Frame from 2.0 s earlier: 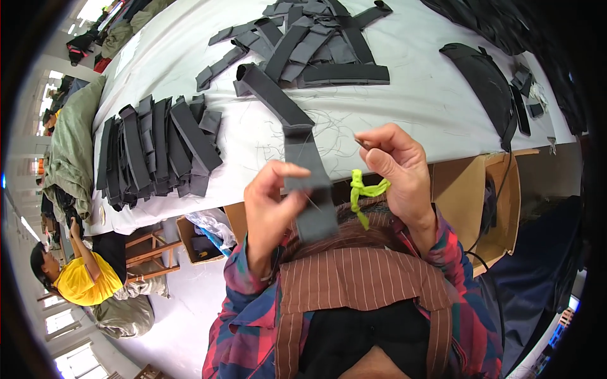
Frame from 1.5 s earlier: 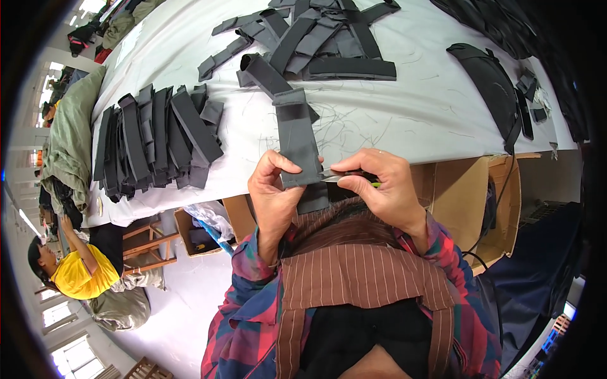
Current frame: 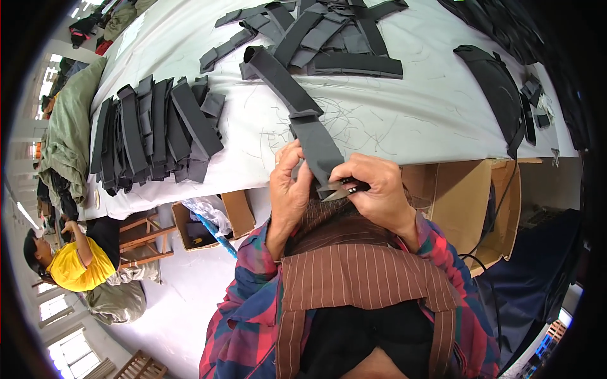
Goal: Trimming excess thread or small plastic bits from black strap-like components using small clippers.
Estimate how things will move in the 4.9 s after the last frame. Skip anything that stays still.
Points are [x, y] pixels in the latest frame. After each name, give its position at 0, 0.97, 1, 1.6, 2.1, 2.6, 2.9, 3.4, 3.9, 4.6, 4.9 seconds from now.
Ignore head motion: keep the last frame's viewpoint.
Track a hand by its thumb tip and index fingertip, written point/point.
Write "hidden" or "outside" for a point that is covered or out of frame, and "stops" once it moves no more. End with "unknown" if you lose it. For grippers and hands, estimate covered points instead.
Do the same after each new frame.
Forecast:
black fabric strap: [320, 156] [321, 153] [321, 154] [327, 156] [326, 149] [324, 152] [327, 156] [338, 146] [345, 153] [341, 161] [323, 153]
thread clippers with neon green cord: [345, 188] [350, 162] [351, 162] [339, 164] [383, 127] [356, 164] [340, 170] [365, 141] [388, 122] [380, 131] [363, 142]
left hand: [313, 164]/[315, 157] [317, 168]/[319, 161] [317, 168]/[319, 162] [327, 172]/[326, 172] [327, 176]/[314, 175] [324, 174]/[318, 174] [328, 175]/[325, 175] [342, 188]/[342, 181] [336, 192]/[334, 181] [333, 159]/[335, 131] [333, 151]/[320, 130]
right hand: [346, 186]/[337, 178] [349, 166]/[354, 157] [349, 166]/[354, 157] [335, 167]/[340, 157] [375, 130]/[374, 117] [346, 169]/[347, 155] [334, 172]/[341, 165] [342, 145]/[354, 107] [366, 128]/[372, 129] [354, 141]/[352, 121] [350, 147]/[347, 124]

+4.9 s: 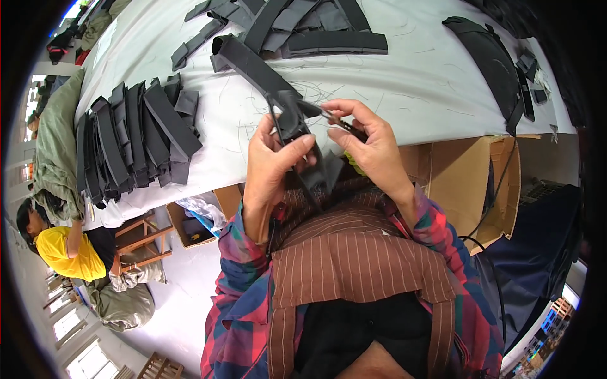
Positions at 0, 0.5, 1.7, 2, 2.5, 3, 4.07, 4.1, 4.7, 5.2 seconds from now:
black fabric strap: [303, 142] [300, 133] [302, 132] [299, 129] stops
thread clippers with neon green cord: [346, 126] [343, 146] [329, 145] hidden hidden hidden hidden hidden hidden hidden
left hand: [313, 139]/[299, 117] [305, 127]/[295, 113] [303, 129]/[298, 113] stops
right hand: [331, 133]/[327, 108] [342, 151]/[344, 145] [333, 146]/[329, 137] [335, 145]/[318, 137] [333, 144]/[318, 137] [329, 146]/[321, 141] [327, 147]/[327, 144] stops

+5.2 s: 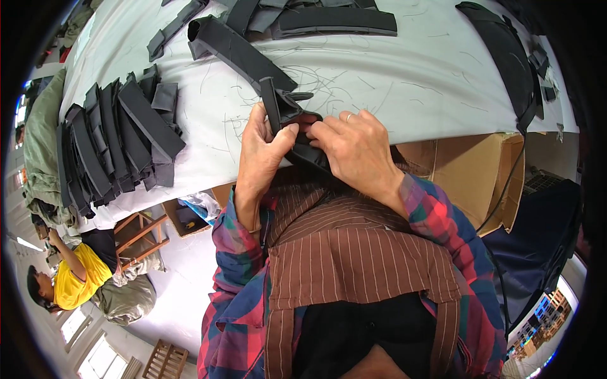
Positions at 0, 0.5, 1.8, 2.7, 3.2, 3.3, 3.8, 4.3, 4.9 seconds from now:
black fabric strap: [293, 121] [288, 148] [287, 188] [80, 171] [74, 166] stops
black fabric strap: [243, 57] [243, 57] [243, 57] [243, 57] [243, 57] [237, 60] [263, 122] [280, 140] [265, 138]
thread clippers with neon green cord: hidden [353, 153] [341, 148] [357, 103] [351, 100] [348, 101] [305, 110] [323, 102] [330, 159]
left hand: [294, 126]/[289, 104] [281, 143]/[271, 113] [289, 195]/[309, 163] [89, 138]/[72, 140] [222, 64]/[196, 56] [258, 56]/[203, 46] [261, 113]/[266, 102] [252, 124]/[288, 119] [239, 123]/[273, 122]
right hand: [326, 140]/[326, 140] [353, 158]/[350, 145] [332, 144]/[331, 151] [341, 104]/[333, 110] [336, 103]/[326, 108] [333, 103]/[325, 108] [310, 117]/[298, 101] [317, 106]/[312, 93] [331, 164]/[320, 154]

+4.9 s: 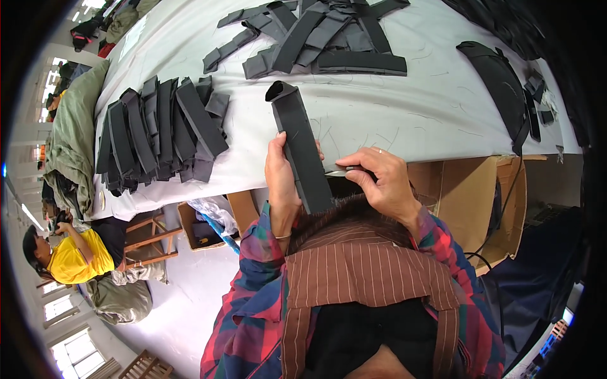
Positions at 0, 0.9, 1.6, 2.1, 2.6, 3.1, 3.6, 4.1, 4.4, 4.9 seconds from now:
black fabric strap: [301, 148] [332, 180] [296, 112] [309, 116] [331, 131] [345, 136] [329, 136] [332, 139] [336, 135] [339, 130]
thread clippers with neon green cord: [351, 169] [387, 111] [361, 160] [349, 127] [355, 163] [389, 108] [359, 139] [363, 142] [350, 139] [347, 140]
left hand: [280, 134]/[308, 137] [320, 141]/[343, 137] [316, 132]/[313, 106] [325, 144]/[330, 125] [337, 149]/[337, 135] [333, 160]/[336, 148] [320, 145]/[320, 133] [324, 151]/[326, 140] [330, 151]/[331, 138] [334, 153]/[334, 138]
right hand: [351, 174]/[344, 163] [372, 115]/[369, 108] [343, 162]/[340, 150] [348, 127]/[348, 118] [352, 157]/[332, 140] [365, 113]/[365, 122] [357, 147]/[358, 131] [359, 144]/[360, 135] [348, 142]/[354, 135] [346, 142]/[350, 133]

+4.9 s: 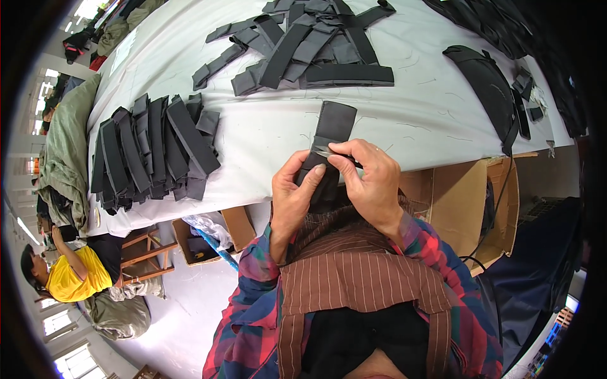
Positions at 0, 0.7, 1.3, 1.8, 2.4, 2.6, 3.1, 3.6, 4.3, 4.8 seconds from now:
black fabric strap: [327, 147] [306, 144] [331, 163] [320, 144] [324, 146] [325, 146] [327, 147] [307, 140] [314, 152] [304, 147]
thread clippers with neon green cord: [336, 155] [358, 160] [354, 139] [341, 149] [339, 152] [341, 153] [338, 154] [353, 171] [347, 162] [349, 181]
left hand: [323, 169]/[323, 153] [300, 163]/[299, 143] [327, 171]/[326, 159] [319, 154]/[320, 144] [322, 157]/[325, 145] [324, 159]/[326, 145] [325, 163]/[327, 148] [301, 164]/[302, 167] [328, 174]/[329, 157] [322, 171]/[316, 149]
right hand: [335, 157]/[339, 149] [345, 168]/[351, 149] [339, 143]/[339, 126] [338, 154]/[343, 144] [336, 154]/[342, 146] [335, 154]/[342, 146] [336, 159]/[343, 148] [343, 190]/[338, 159] [332, 168]/[336, 161] [352, 185]/[351, 177]

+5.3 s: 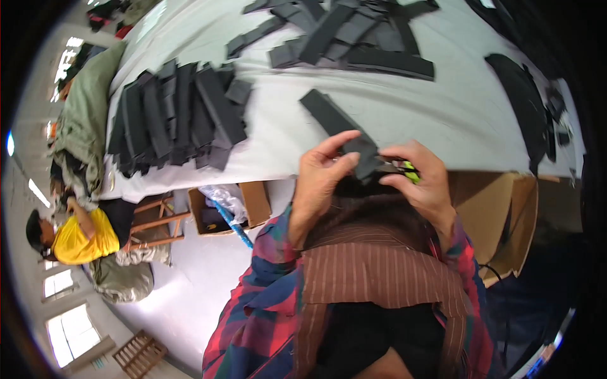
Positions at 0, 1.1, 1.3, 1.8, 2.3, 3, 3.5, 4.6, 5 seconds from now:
black fabric strap: [341, 133] [353, 182] [354, 181] [352, 181] [358, 182] [343, 177] [343, 181] [346, 186] [349, 189]
thread clippers with neon green cord: [394, 166] [389, 142] [386, 143] [393, 143] [387, 136] [377, 156] [374, 155] [356, 177] [359, 179]
left hand: [359, 156]/[358, 132] [352, 139]/[364, 138] [361, 143]/[365, 144] [358, 144]/[360, 129] [334, 128]/[356, 124] [321, 133]/[344, 137] [323, 136]/[346, 143] [333, 141]/[341, 142] [335, 141]/[346, 145]
right hand: [385, 173]/[387, 158] [393, 150]/[392, 133] [390, 149]/[390, 135] [386, 153]/[390, 135] [373, 136]/[373, 125] [374, 161]/[377, 153] [371, 161]/[372, 153] [359, 183]/[362, 174] [362, 183]/[366, 173]

